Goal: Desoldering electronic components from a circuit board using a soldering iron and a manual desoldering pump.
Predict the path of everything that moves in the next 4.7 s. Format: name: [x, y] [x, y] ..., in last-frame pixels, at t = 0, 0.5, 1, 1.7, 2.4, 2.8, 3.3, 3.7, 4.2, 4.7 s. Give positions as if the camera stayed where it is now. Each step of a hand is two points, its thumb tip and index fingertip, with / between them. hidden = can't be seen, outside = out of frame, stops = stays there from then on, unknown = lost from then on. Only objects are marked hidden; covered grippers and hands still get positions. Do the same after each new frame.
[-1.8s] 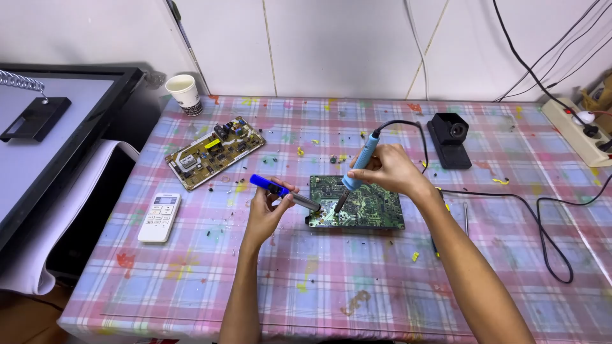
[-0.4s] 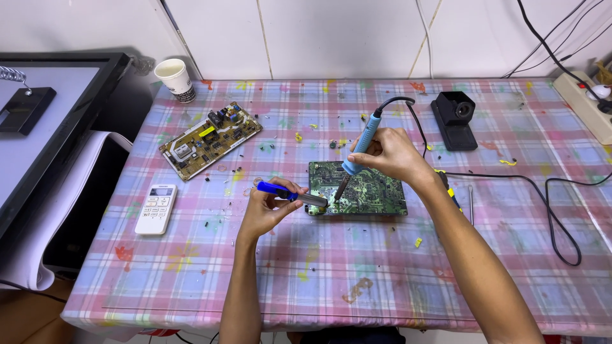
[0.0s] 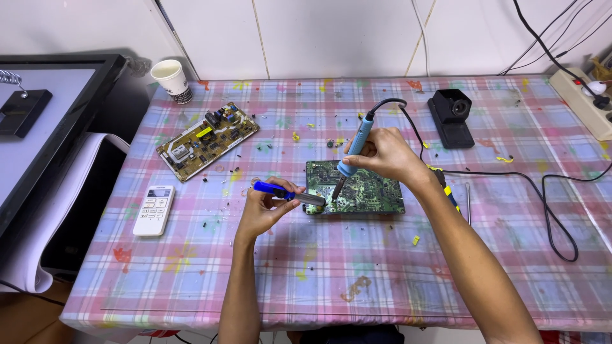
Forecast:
light blue soldering iron: [351, 160] [351, 159] [353, 157] [350, 159] [357, 157] [386, 166] [394, 177] [394, 179] [425, 167] [417, 171]
blue and silver desoldering pump: [289, 195] [293, 199] [293, 202] [291, 204] [292, 204] [294, 205] [298, 201] [299, 198] [318, 181] [263, 170]
left hand: [300, 202]/[294, 193] [304, 207]/[297, 198] [306, 212]/[297, 203] [304, 212]/[294, 203] [305, 213]/[295, 204] [306, 212]/[296, 203] [309, 207]/[303, 194] [307, 205]/[309, 197] [329, 191]/[324, 178] [246, 161]/[242, 159]
right hand: [346, 161]/[350, 153] [343, 159]/[348, 151] [347, 157]/[350, 150] [343, 164]/[346, 155] [353, 157]/[359, 153] [386, 164]/[387, 161] [395, 172]/[396, 170] [396, 175]/[397, 172] [429, 160]/[433, 158] [422, 164]/[424, 163]

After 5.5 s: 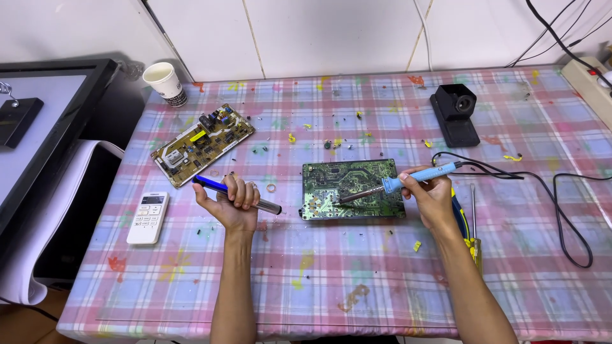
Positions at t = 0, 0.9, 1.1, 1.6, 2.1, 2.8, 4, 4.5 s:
light blue soldering iron: [398, 183] [398, 183] [398, 182] [395, 184] [392, 186] [345, 175] [343, 168] [345, 166]
blue and silver desoldering pump: [239, 196] [243, 199] [242, 197] [243, 191] [255, 177] [257, 178] [279, 192] [282, 197]
left hand: [195, 185]/[230, 200] [198, 187]/[239, 185] [214, 181]/[224, 179] [236, 180]/[221, 180] [271, 172]/[254, 158] [264, 179]/[247, 168] [287, 202]/[275, 186] [289, 207]/[277, 191]
right hand: [400, 174]/[402, 173] [400, 174]/[402, 173] [400, 175]/[402, 173] [397, 175]/[399, 173] [394, 178]/[396, 178] [340, 182]/[340, 171] [340, 177]/[339, 165] [339, 171]/[341, 162]

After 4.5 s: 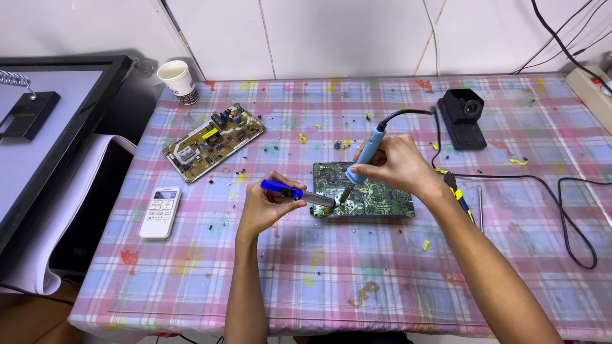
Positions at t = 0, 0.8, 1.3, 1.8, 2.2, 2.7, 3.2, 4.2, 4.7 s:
light blue soldering iron: [361, 165] [376, 168] [394, 173] [398, 178] [408, 184] [428, 177] [408, 188] [410, 186] [406, 189]
blue and silver desoldering pump: [297, 194] [298, 195] [299, 195] [302, 197] [313, 199] [333, 171] [256, 183] [254, 197] [264, 182]
left hand: [305, 204]/[293, 188] [306, 204]/[293, 189] [307, 206]/[295, 191] [310, 207]/[299, 191] [320, 208]/[311, 192] [342, 179]/[331, 165] [263, 174]/[246, 166] [249, 188]/[230, 190] [273, 176]/[261, 164]
right hand: [354, 170]/[356, 161] [373, 169]/[374, 159] [396, 171]/[395, 165] [401, 177]/[402, 169] [411, 181]/[411, 177] [432, 172]/[434, 168] [412, 182]/[413, 179] [415, 181]/[415, 178] [409, 182]/[410, 179]

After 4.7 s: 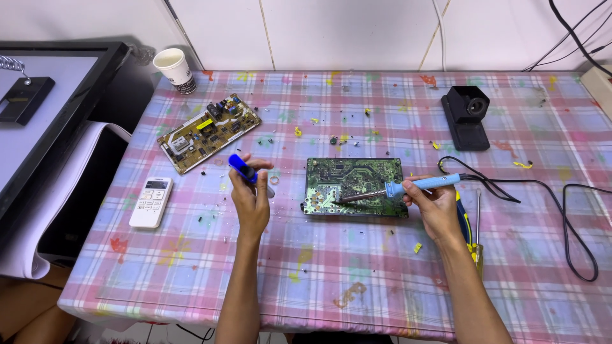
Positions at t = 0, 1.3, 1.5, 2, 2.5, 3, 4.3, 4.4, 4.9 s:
light blue soldering iron: [401, 188] [352, 181] [347, 175] [349, 171] [352, 167] [354, 168] [396, 183] [393, 183] [394, 176]
blue and silver desoldering pump: [251, 176] [267, 176] [269, 176] [269, 176] [272, 176] [282, 182] [290, 185] stops
left hand: [260, 170]/[249, 158] [270, 176]/[256, 159] [273, 177]/[259, 162] [277, 178]/[260, 164] [278, 182]/[262, 167] [288, 188]/[273, 172] [294, 192]/[281, 177] stops
right hand: [405, 181]/[406, 179] [346, 185]/[349, 176] [341, 176]/[344, 169] [344, 175]/[345, 165] [344, 170]/[349, 163] [346, 171]/[348, 163] [399, 175]/[400, 174] [396, 175]/[399, 175] [398, 166]/[401, 172]

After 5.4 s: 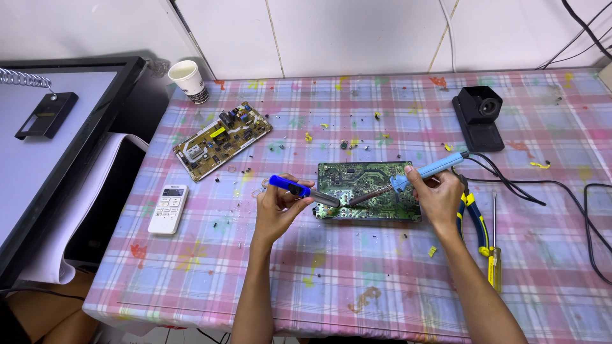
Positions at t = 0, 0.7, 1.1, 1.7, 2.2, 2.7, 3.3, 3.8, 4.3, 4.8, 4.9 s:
light blue soldering iron: [406, 180] [408, 182] [409, 182] [408, 182] [407, 181] [408, 182] [408, 181] [419, 178] [436, 173] [410, 183] [410, 183]
blue and silver desoldering pump: [304, 191] [304, 191] [304, 191] [304, 192] [305, 193] [305, 192] [305, 193] [307, 193] [326, 176] [263, 178] [259, 181]
left hand: [309, 198]/[295, 184] [308, 198]/[295, 185] [309, 199]/[295, 184] [308, 199]/[294, 185] [310, 199]/[296, 184] [311, 200]/[297, 185] [310, 200]/[297, 186] [313, 200]/[298, 185] [336, 175]/[324, 157] [256, 169]/[251, 164] [243, 172]/[262, 173]
right hand: [410, 168]/[414, 177] [409, 171]/[413, 172] [408, 173]/[415, 169] [409, 170]/[415, 174] [408, 172]/[413, 170] [410, 174]/[413, 171] [411, 175]/[414, 172] [423, 169]/[426, 168] [439, 162]/[442, 164] [413, 176]/[414, 175] [413, 175]/[414, 175]

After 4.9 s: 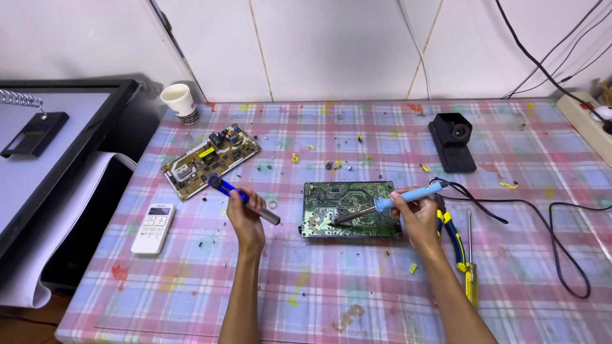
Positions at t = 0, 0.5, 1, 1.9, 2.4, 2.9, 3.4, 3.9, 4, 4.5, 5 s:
light blue soldering iron: [390, 202] [387, 203] [387, 203] [388, 203] [388, 203] [388, 203] [388, 204] [363, 198] [349, 197] [340, 196] [334, 195]
blue and silver desoldering pump: [245, 200] [242, 210] [252, 215] [249, 215] [257, 201] [256, 217] [253, 213] [249, 198] [249, 197] [261, 191] [261, 195]
left hand: [229, 191]/[248, 193] [215, 207]/[249, 216] [235, 207]/[257, 209] [230, 200]/[227, 202] [254, 190]/[246, 182] [241, 199]/[254, 197] [249, 206]/[231, 209] [255, 190]/[242, 184] [256, 190]/[244, 191] [271, 192]/[254, 180] [268, 194]/[249, 183]
right hand: [392, 194]/[394, 194] [391, 195]/[393, 196] [391, 195]/[393, 196] [391, 194]/[394, 196] [392, 195]/[394, 195] [392, 194]/[394, 195] [392, 195]/[394, 197] [359, 196]/[363, 192] [344, 198]/[347, 192] [332, 204]/[333, 196] [327, 204]/[331, 194]

